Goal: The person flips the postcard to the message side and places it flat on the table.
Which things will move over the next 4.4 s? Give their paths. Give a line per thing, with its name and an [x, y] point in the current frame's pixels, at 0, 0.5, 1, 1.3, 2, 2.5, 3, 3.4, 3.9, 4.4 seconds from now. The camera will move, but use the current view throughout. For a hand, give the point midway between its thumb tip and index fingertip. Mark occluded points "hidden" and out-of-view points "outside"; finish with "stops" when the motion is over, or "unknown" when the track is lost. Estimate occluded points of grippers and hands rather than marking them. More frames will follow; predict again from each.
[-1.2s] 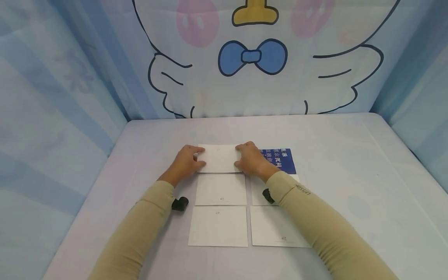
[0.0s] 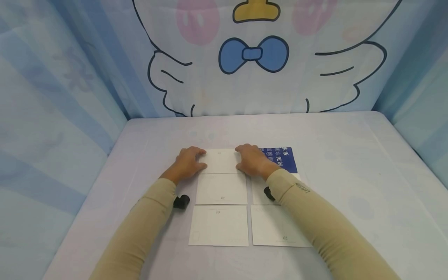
blue postcard with white back: [273, 160] [273, 160] [273, 160] [273, 160] [276, 156] [274, 156] [273, 151] [274, 151] [274, 155] [274, 158]
left hand: [207, 158] [213, 157] [242, 160] [256, 162] [261, 156] [256, 152] [251, 144] [253, 142] [254, 152] [253, 154]
right hand: [238, 157] [240, 156] [281, 158] [288, 160] [289, 158] [294, 156] [298, 147] [301, 143] [294, 150] [288, 154]

